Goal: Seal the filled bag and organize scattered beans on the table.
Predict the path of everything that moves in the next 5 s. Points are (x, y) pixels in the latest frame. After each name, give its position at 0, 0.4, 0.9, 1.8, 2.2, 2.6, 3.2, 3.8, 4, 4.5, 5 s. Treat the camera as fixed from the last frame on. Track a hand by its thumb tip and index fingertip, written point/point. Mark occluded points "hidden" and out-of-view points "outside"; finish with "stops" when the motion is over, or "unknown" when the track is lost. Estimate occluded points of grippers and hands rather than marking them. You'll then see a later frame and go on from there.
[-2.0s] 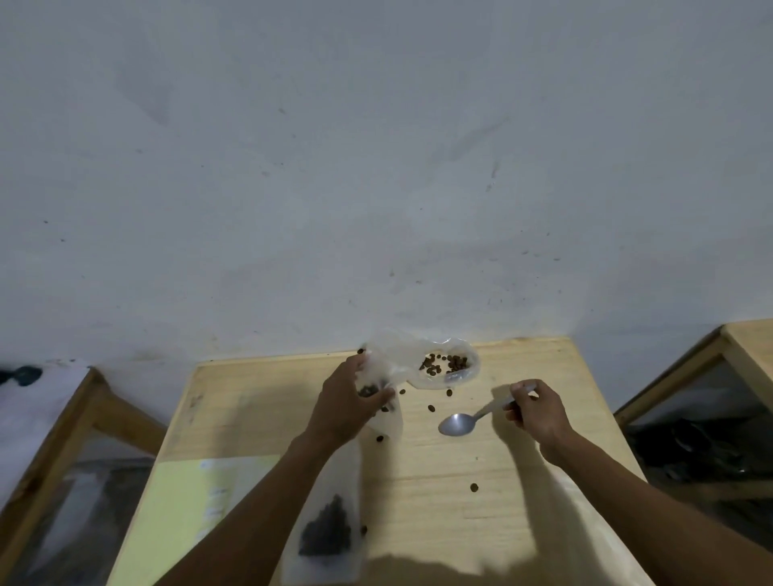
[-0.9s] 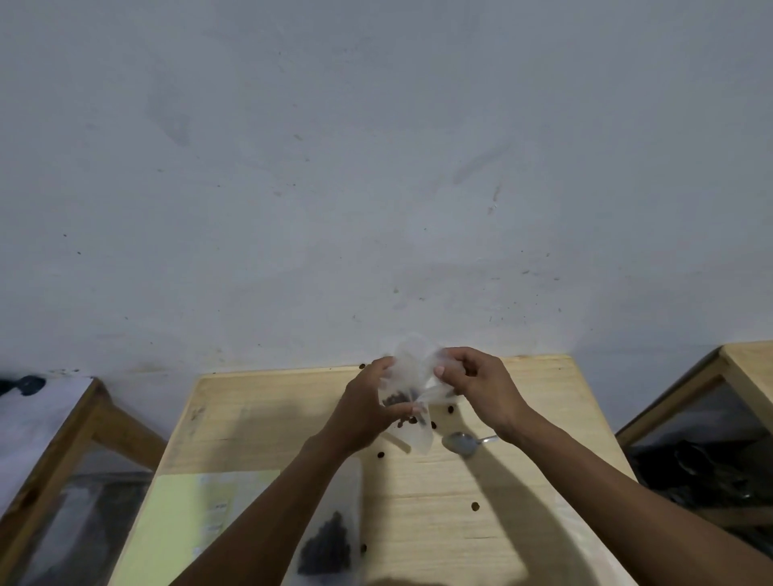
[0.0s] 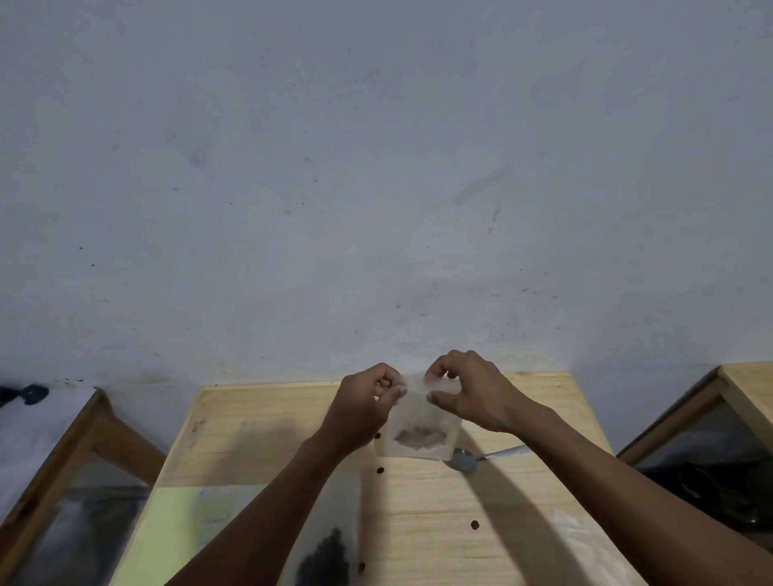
translucent zip bag of beans: (424, 418) (412, 419) (402, 422) (310, 553) (304, 556) (320, 531) stops
translucent zip bag: (591, 550) (591, 550) (591, 550) (591, 550) (591, 550) (591, 550) (591, 550) outside (554, 535) (456, 446) (441, 420)
left hand: (401, 387)/(402, 392) (396, 387)/(398, 393) (372, 384)/(374, 391) (297, 531)/(293, 504) (297, 541)/(293, 521) (297, 509)/(280, 480) (534, 529)/(531, 518) (567, 560)/(562, 546) (526, 472)/(536, 484) (460, 420)/(463, 420) (442, 402)/(437, 413)
right hand: (428, 394)/(430, 383) (413, 387)/(414, 388) (420, 386)/(435, 393) (348, 546)/(340, 513) (338, 548)/(349, 547) (353, 519)/(366, 517) (604, 555)/(627, 535) (614, 558)/(616, 557) (575, 525)/(559, 507) (468, 433)/(464, 433) (449, 417)/(435, 430)

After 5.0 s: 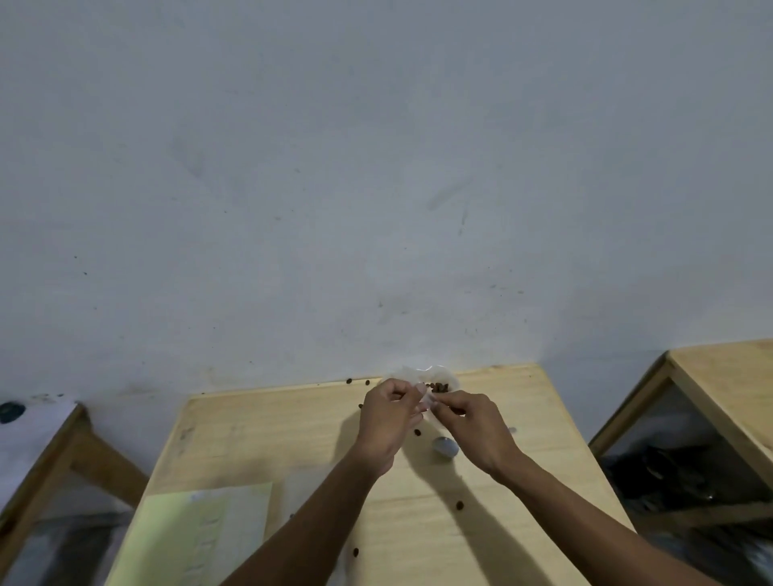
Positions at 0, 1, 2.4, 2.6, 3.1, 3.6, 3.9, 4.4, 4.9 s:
metal spoon: (452, 446) (452, 446) (463, 442) (465, 444) (462, 378) (457, 407) (464, 388) (464, 396) (467, 397)
translucent zip bag: (425, 402) (413, 387) (374, 396) (373, 404) (388, 414) (421, 433) (424, 436) (433, 444) (422, 429)
left hand: (424, 386)/(420, 397) (411, 396)/(407, 375) (375, 410)/(355, 384) (372, 418)/(356, 392) (382, 434)/(375, 407) (405, 451)/(407, 421) (408, 448)/(413, 414) (414, 459)/(420, 423) (409, 448)/(410, 415)
right hand: (431, 398)/(420, 410) (432, 363)/(427, 372) (475, 434)/(472, 437) (478, 433)/(479, 440) (491, 390)/(479, 389) (483, 418)/(460, 407) (481, 381)/(472, 377) (483, 400)/(470, 399) (491, 401)/(478, 396)

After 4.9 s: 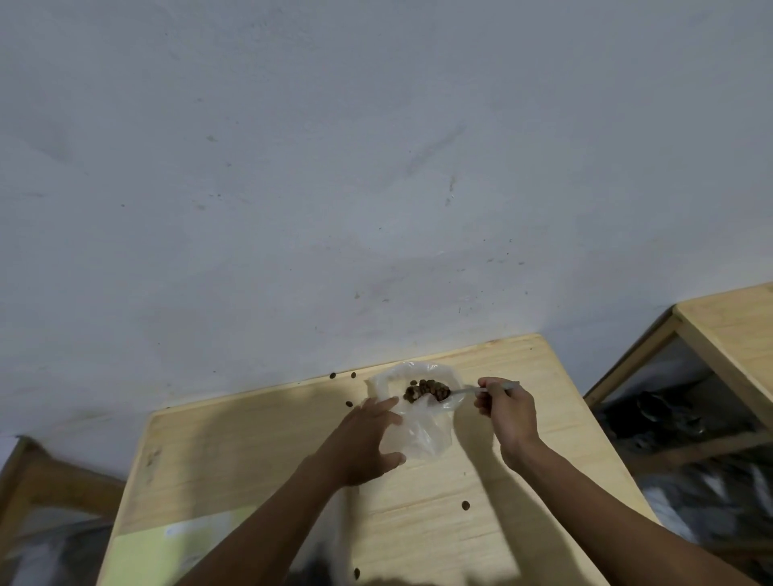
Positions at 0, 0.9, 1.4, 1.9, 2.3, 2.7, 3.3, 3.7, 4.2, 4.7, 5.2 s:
metal spoon: (466, 390) (453, 369) (462, 356) (459, 379) (456, 395) (453, 402) (465, 387) (482, 382) (465, 383) (458, 407) (469, 410)
translucent zip bag: (418, 431) (399, 400) (377, 420) (411, 421) (431, 437) (423, 445) (411, 443) (408, 436) (411, 433) (407, 425) (424, 437)
clear plastic bowl: (418, 387) (418, 387) (418, 387) (418, 387) (429, 373) (424, 384) (418, 392) (418, 392) (418, 392) (418, 392) (439, 399)
left hand: (406, 455)/(403, 414) (398, 421)/(383, 385) (380, 431)/(364, 402) (402, 439)/(400, 405) (412, 452)/(416, 416) (405, 463)/(408, 425) (406, 466)/(398, 425) (408, 451)/(395, 413) (410, 451)/(400, 412) (397, 443)/(398, 411) (408, 453)/(409, 423)
right hand: (493, 390)/(478, 386) (476, 346)/(463, 354) (486, 348)/(474, 346) (476, 385)/(465, 376) (481, 402)/(472, 397) (478, 407)/(466, 399) (495, 381)/(480, 382) (514, 363)/(498, 370) (487, 361)/(474, 367) (481, 392)/(473, 393) (492, 403)/(481, 399)

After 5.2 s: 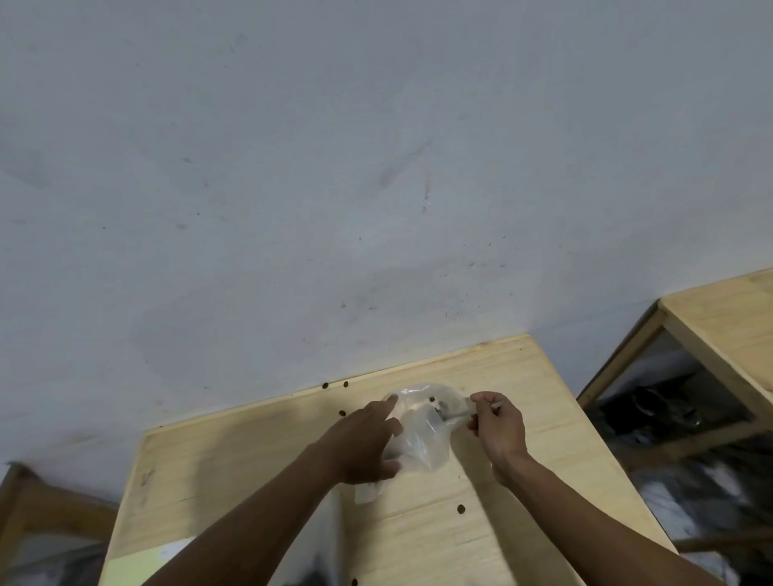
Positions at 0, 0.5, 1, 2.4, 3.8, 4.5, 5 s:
metal spoon: (459, 413) (453, 418) (444, 401) (460, 367) (426, 373) (436, 374) (465, 358)
translucent zip bag: (415, 442) (423, 455) (426, 433) (402, 423) (394, 421) (385, 415) (401, 424)
clear plastic bowl: (428, 404) (421, 406) (417, 381) (387, 377) (377, 364) (378, 367) (390, 376)
left hand: (400, 460)/(400, 430) (409, 470)/(408, 438) (417, 453)/(405, 438) (401, 440)/(388, 413) (397, 440)/(387, 409) (388, 427)/(376, 398) (396, 435)/(393, 404)
right hand: (483, 406)/(471, 402) (474, 414)/(463, 409) (477, 399)/(465, 391) (495, 347)/(481, 347) (457, 370)/(445, 360) (465, 365)/(452, 359) (499, 338)/(485, 338)

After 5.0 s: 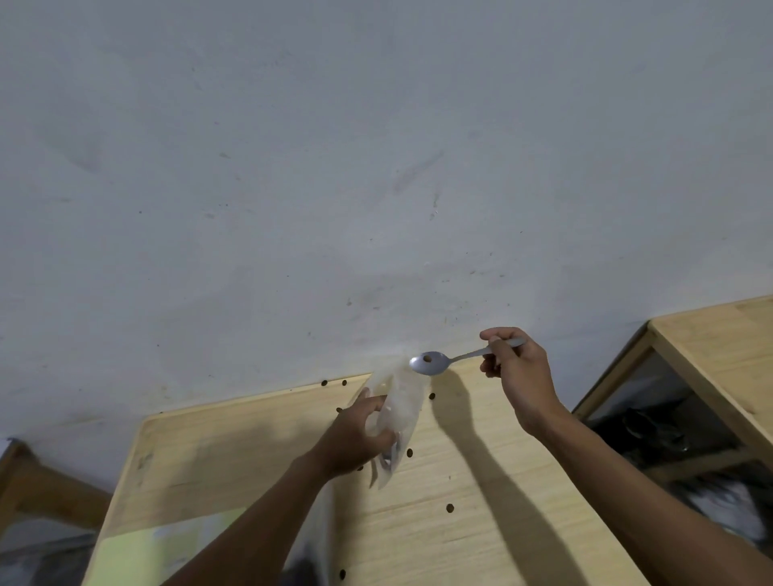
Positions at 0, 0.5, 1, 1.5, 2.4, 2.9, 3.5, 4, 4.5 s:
metal spoon: (463, 356) (445, 386) (461, 357) (409, 418) (471, 434) (471, 447) stops
translucent zip bag: (397, 420) (406, 430) (400, 427) (371, 414) (368, 416) (376, 416) (393, 406) (392, 403) (387, 415)
clear plastic bowl: (390, 372) (390, 381) (386, 383) (394, 395) stops
left hand: (392, 430)/(391, 402) (396, 452)/(387, 426) (390, 451)/(382, 424) (368, 429)/(360, 397) (373, 431)/(361, 410) (380, 434)/(369, 408) (398, 425)/(377, 384) (380, 412)/(361, 412) (373, 378)/(374, 380)
right hand: (496, 341)/(483, 340) (457, 370)/(442, 375) (486, 343)/(471, 341) (425, 419)/(408, 418) (506, 410)/(501, 414) (500, 421)/(519, 419) (410, 389)/(410, 367) (417, 367)/(419, 373) (390, 384)/(396, 378)

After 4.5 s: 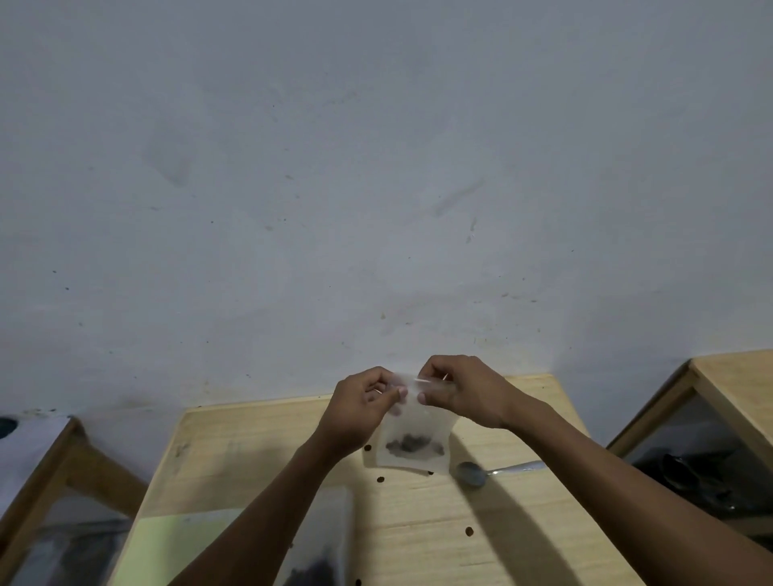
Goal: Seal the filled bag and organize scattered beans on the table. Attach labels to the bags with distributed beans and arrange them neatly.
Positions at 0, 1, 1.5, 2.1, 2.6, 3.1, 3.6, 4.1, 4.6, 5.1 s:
translucent zip bag: (414, 425) (390, 424) (352, 394) (229, 488) outside outside (126, 506) (195, 457) (226, 434) (238, 425)
small white label sticker: hidden hidden hidden hidden hidden (181, 549) (140, 458) (201, 410) (225, 389) (238, 394)
left hand: (402, 389)/(403, 391) (367, 378)/(364, 388) (323, 367)/(327, 370) (200, 462)/(213, 453) outside outside (101, 473)/(114, 470) (186, 408)/(201, 403) (221, 386)/(231, 383) (231, 390)/(237, 388)
right hand: (419, 395)/(425, 390) (412, 382)/(423, 388) (390, 351)/(396, 363) (265, 413)/(269, 422) (207, 533)/(206, 536) (193, 543)/(188, 552) (149, 447)/(150, 444) (213, 400)/(214, 402) (228, 382)/(254, 355) (245, 390)/(245, 401)

